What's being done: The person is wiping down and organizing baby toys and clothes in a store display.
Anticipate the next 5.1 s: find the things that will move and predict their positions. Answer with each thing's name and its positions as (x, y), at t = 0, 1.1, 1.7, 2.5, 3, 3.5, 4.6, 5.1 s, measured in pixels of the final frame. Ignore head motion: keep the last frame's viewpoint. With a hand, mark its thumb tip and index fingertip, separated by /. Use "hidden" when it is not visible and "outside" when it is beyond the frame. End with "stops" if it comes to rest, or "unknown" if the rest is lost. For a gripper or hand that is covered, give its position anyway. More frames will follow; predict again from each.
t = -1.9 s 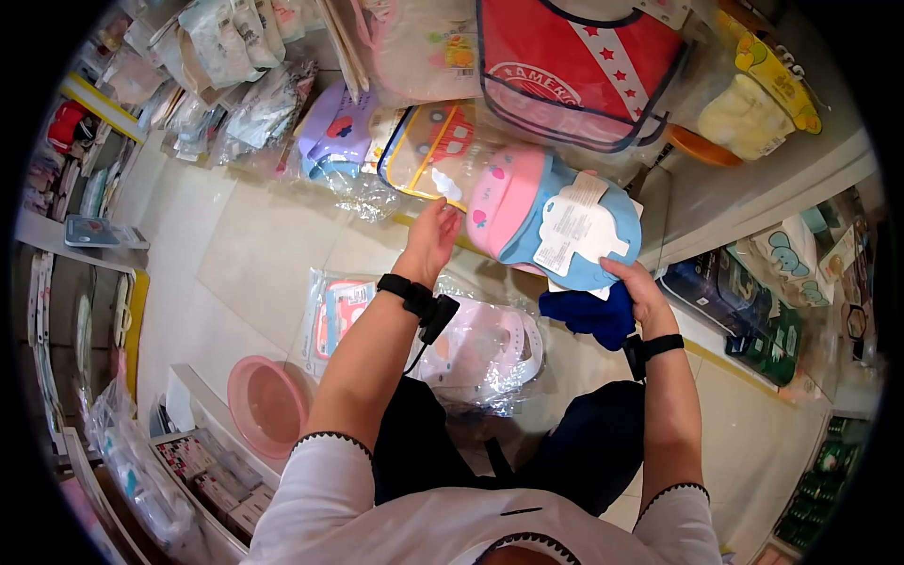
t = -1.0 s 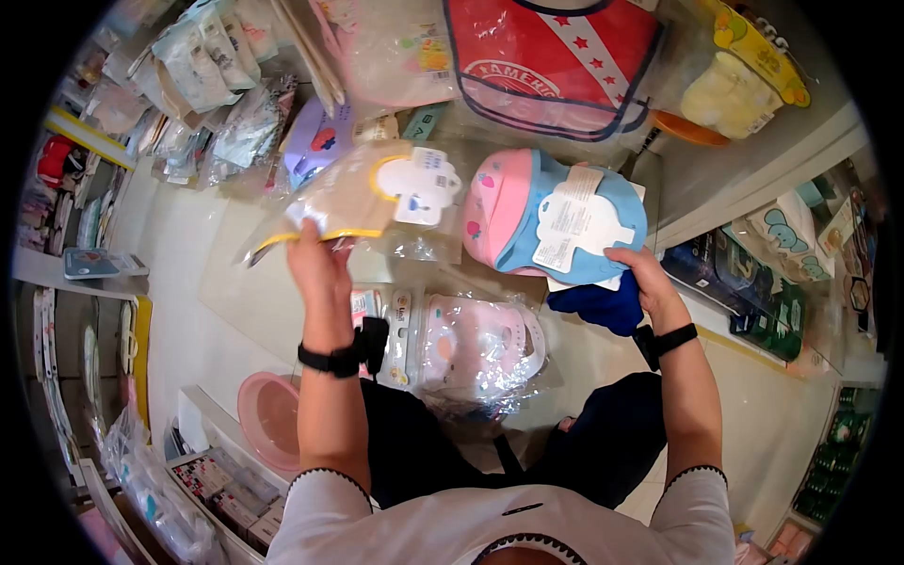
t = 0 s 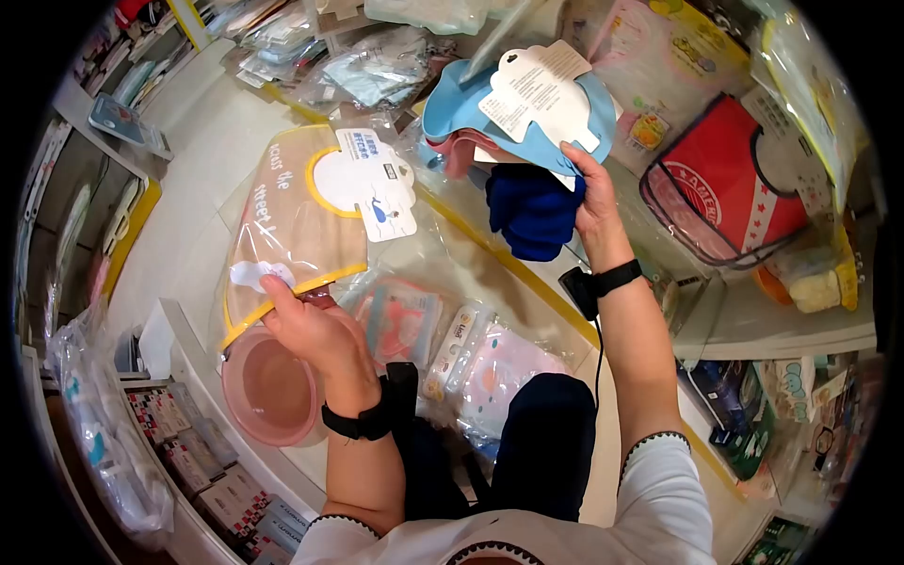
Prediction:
dark blue cleaning cloth: (534, 212) (517, 223) (605, 230) (689, 286) (658, 297) (681, 302) (715, 397) (684, 315)
packaged beige bibs with yellow trim: (308, 215) (326, 206) (387, 191) (473, 204) (516, 212) (539, 226) (615, 303) (570, 273)
blue and pink silicone bibs with white tags: (520, 116) (479, 125) (522, 139) stops
left hand: (264, 277)/(273, 255) (277, 244)/(285, 228) (328, 224)/(343, 210) (415, 223)/(432, 221) (462, 229)/(471, 222) (506, 232)/(503, 218) (601, 288)/(601, 270) (548, 297)/(554, 287)
right hand: (564, 145)/(548, 134) (545, 172)/(538, 179) (612, 248)/(615, 220) (679, 265)/(692, 252) (664, 348)/(657, 323) (672, 312)/(678, 289) (734, 399)/(730, 377) (686, 324)/(701, 307)

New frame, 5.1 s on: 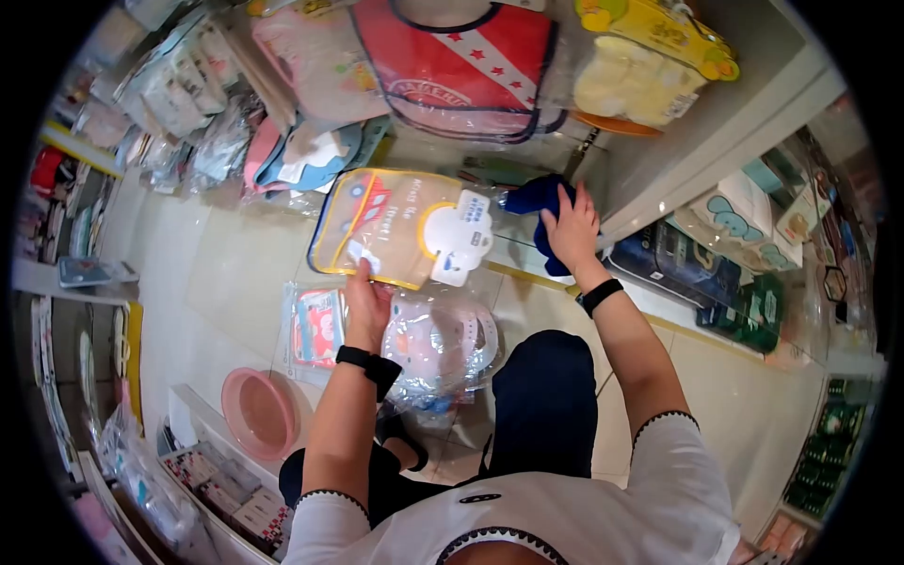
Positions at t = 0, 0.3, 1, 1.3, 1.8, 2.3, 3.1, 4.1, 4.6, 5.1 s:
dark blue cleaning cloth: (542, 206) (523, 213) (528, 331) (522, 286) (473, 280) (432, 301) (463, 287) (470, 284) (475, 289) (475, 296)
packaged beige bibs with yellow trim: (395, 226) (400, 226) (507, 187) stops
left hand: (364, 258)/(375, 246) (396, 264)/(399, 258) (512, 207)/(515, 211) (513, 205)/(511, 226) (390, 372)/(373, 381) (389, 376)/(370, 377) (405, 368)/(403, 376) (414, 380)/(410, 383) (420, 367)/(419, 372) (409, 362)/(390, 357)
right hand: (551, 214)/(559, 188) (535, 238)/(529, 212) (560, 333)/(544, 323) (546, 300)/(531, 281) (490, 278)/(477, 269) (445, 292)/(432, 285) (470, 272)/(459, 264) (476, 273)/(465, 266) (482, 278)/(471, 269) (481, 283)/(468, 277)

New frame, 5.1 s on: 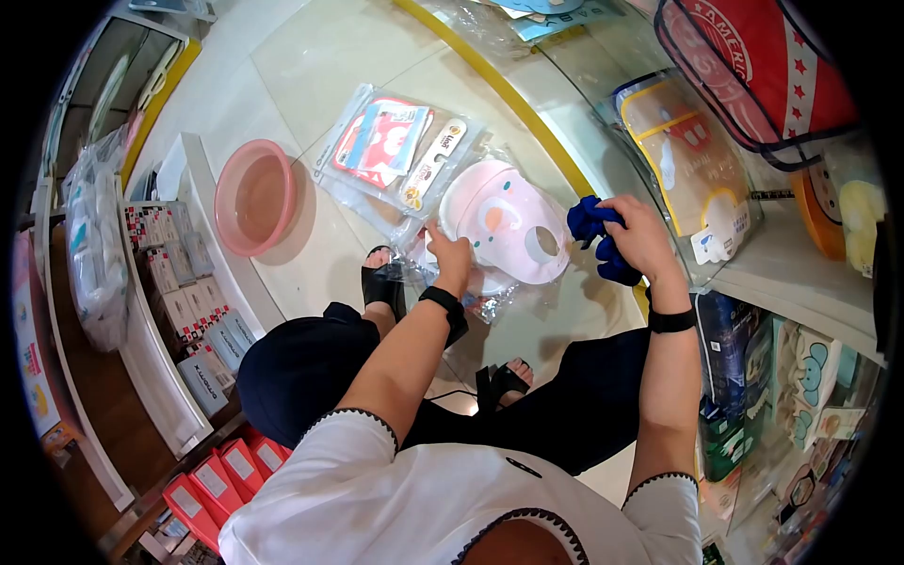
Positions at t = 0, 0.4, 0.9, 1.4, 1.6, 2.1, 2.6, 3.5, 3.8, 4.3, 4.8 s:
dark blue cleaning cloth: (595, 230) (588, 233) (596, 235) (576, 242) (573, 239) (579, 247) (598, 232) (605, 288) (596, 273) (563, 255) (561, 257)
pack of coral-edged white cloths: (391, 144) (391, 144) (391, 144) (393, 133) (394, 132) (385, 122) (567, 4) (714, 209) (692, 183) stops
pale pink animal-face bibs in clear plastic: (504, 222) (500, 236) (505, 246) (505, 246) (505, 246) (505, 246) (505, 246) (505, 246) (505, 246) (522, 247) (531, 244)
left hand: (461, 240)/(443, 221) (452, 243)/(429, 223) (414, 227)/(390, 224) (398, 179)/(393, 173) (391, 162)/(382, 183) (370, 133)/(367, 132) (502, 35)/(537, 18) (670, 202)/(700, 187) (460, 107)/(460, 103) (480, 255)/(463, 245) (487, 247)/(480, 246)
right hand: (612, 223)/(603, 207) (600, 226)/(593, 212) (607, 232)/(599, 216) (593, 236)/(584, 220) (592, 239)/(584, 221) (597, 247)/(588, 230) (613, 225)/(608, 207) (620, 291)/(612, 277) (612, 270)/(602, 256) (571, 239)/(562, 230) (568, 242)/(560, 234)

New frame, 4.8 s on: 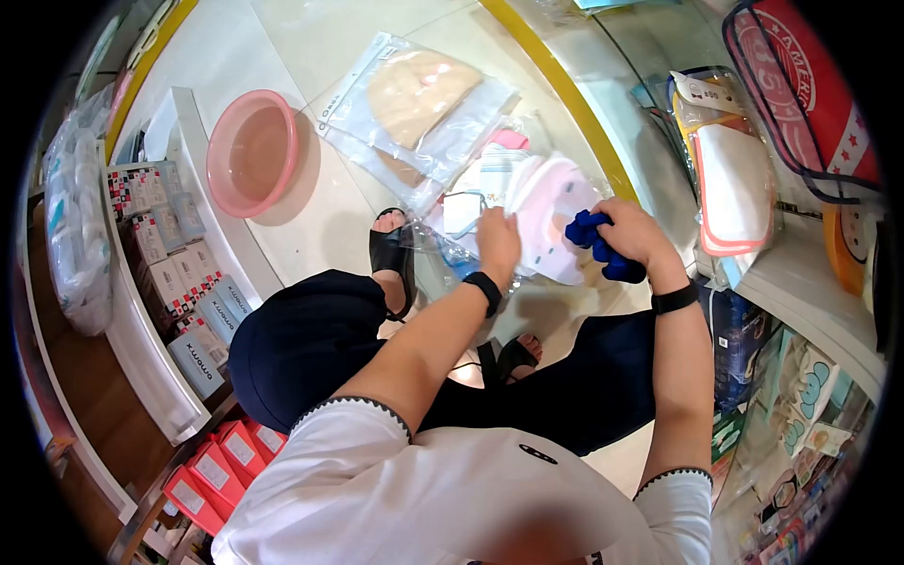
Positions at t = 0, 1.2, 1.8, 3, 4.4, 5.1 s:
dark blue cleaning cloth: (595, 240) (605, 246) (573, 229) (600, 106) (623, 20) (661, 39)
pale pink animal-face bibs in clear plastic: (551, 216) (483, 100) (419, 83) outside outside outside
left hand: (513, 219)/(505, 217) (399, 90)/(413, 77) (295, 68)/(314, 51) outside outside outside
right hand: (604, 226)/(595, 216) (603, 218)/(599, 224) (578, 148)/(539, 121) (610, 42)/(605, 30) outside (684, 7)/(664, 0)

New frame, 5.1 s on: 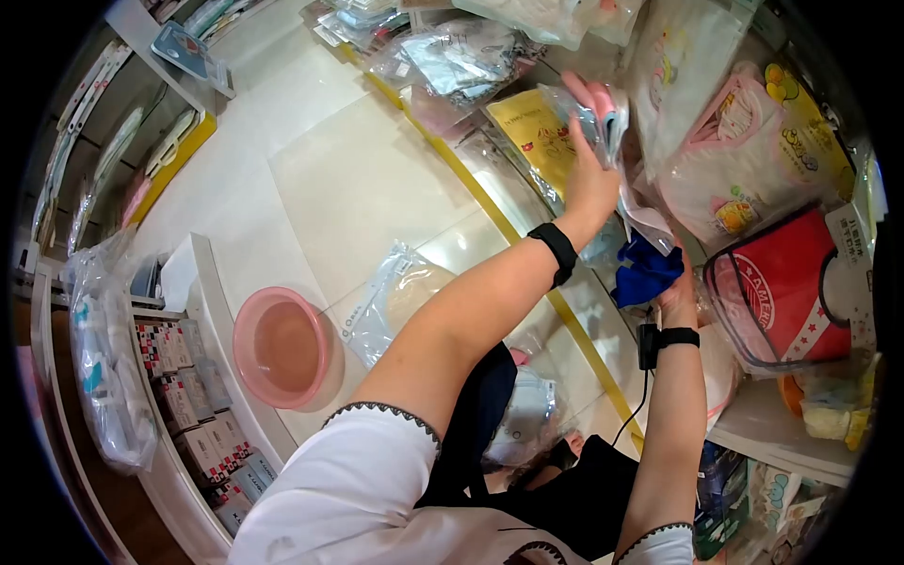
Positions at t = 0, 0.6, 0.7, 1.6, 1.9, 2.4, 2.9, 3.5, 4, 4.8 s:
dark blue cleaning cloth: (646, 271) (623, 266) (621, 266) (615, 288) (633, 326) (645, 228) (577, 141) (578, 331) (682, 453) (658, 439)
blue and pink silicone bibs with white tags: (605, 113) (522, 105) (514, 103) (517, 109) (482, 107) hidden hidden hidden (543, 125) (579, 172)
pale pink animal-face bibs in clear plastic: (633, 191) (589, 158) (590, 154) (603, 171) (584, 170) (439, 200) (364, 229) (471, 206) (628, 195) (634, 231)
left hand: (614, 163)/(566, 116) (551, 153)/(538, 148) (544, 144)/(532, 141) (574, 154)/(571, 151) (545, 150)/(554, 150) (356, 185)/(386, 182) (278, 235)/(301, 222) (392, 184)/(420, 185) (591, 172)/(599, 173) (607, 235)/(585, 247)
right hand: (669, 231)/(652, 225) (655, 220)/(638, 226) (645, 224)/(634, 225) (637, 243)/(628, 240) (644, 302)/(637, 292) (644, 236)/(662, 210) (565, 162)/(567, 132) (595, 341)/(576, 317) (680, 482)/(700, 440) (663, 471)/(682, 432)

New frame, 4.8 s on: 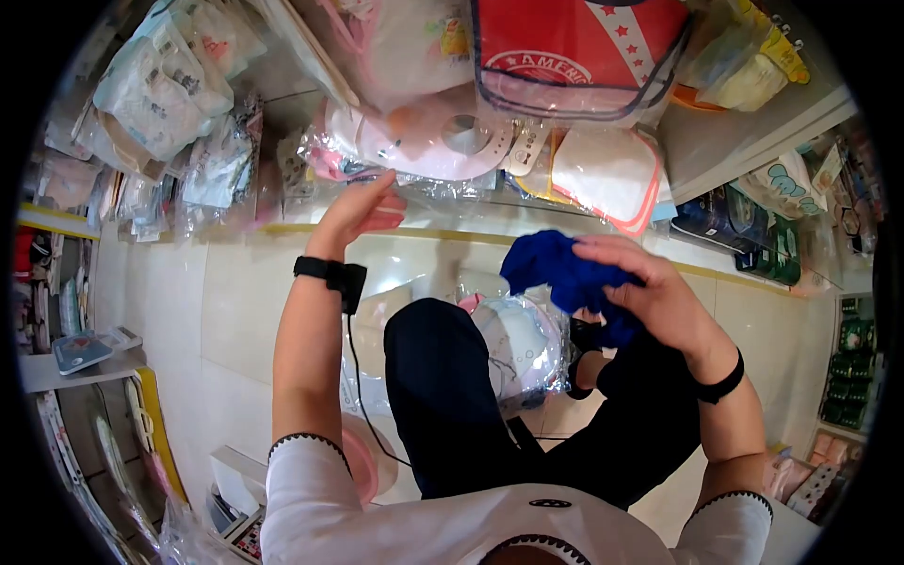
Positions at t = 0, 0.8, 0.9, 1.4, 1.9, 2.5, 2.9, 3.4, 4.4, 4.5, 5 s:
dark blue cleaning cloth: (568, 278) (750, 332) (703, 323) (626, 315) (645, 284) (676, 267) (668, 245) (663, 237) (670, 236) (665, 238) (674, 253)
pack of coral-edged white cloths: (602, 175) (602, 175) (602, 175) (602, 175) (602, 175) (613, 165) (616, 166) (615, 157) (627, 157) stops
left hand: (391, 173)/(396, 195) (477, 257)/(469, 244) (475, 250)/(469, 237) (378, 385)/(368, 375) (392, 524)/(388, 519) (609, 315)/(607, 303) (614, 325)/(610, 317) (589, 285)/(585, 280) (571, 193)/(573, 195) (567, 194)/(568, 195) (483, 240)/(471, 229)
right hand: (611, 296)/(581, 252) (776, 324)/(757, 303) (717, 313)/(697, 304) (605, 328)/(608, 311) (631, 258)/(624, 261) (649, 227)/(647, 191) (672, 211)/(668, 197) (674, 180)/(664, 177) (689, 196)/(683, 185) (677, 201)/(672, 191) (673, 223)/(675, 201)

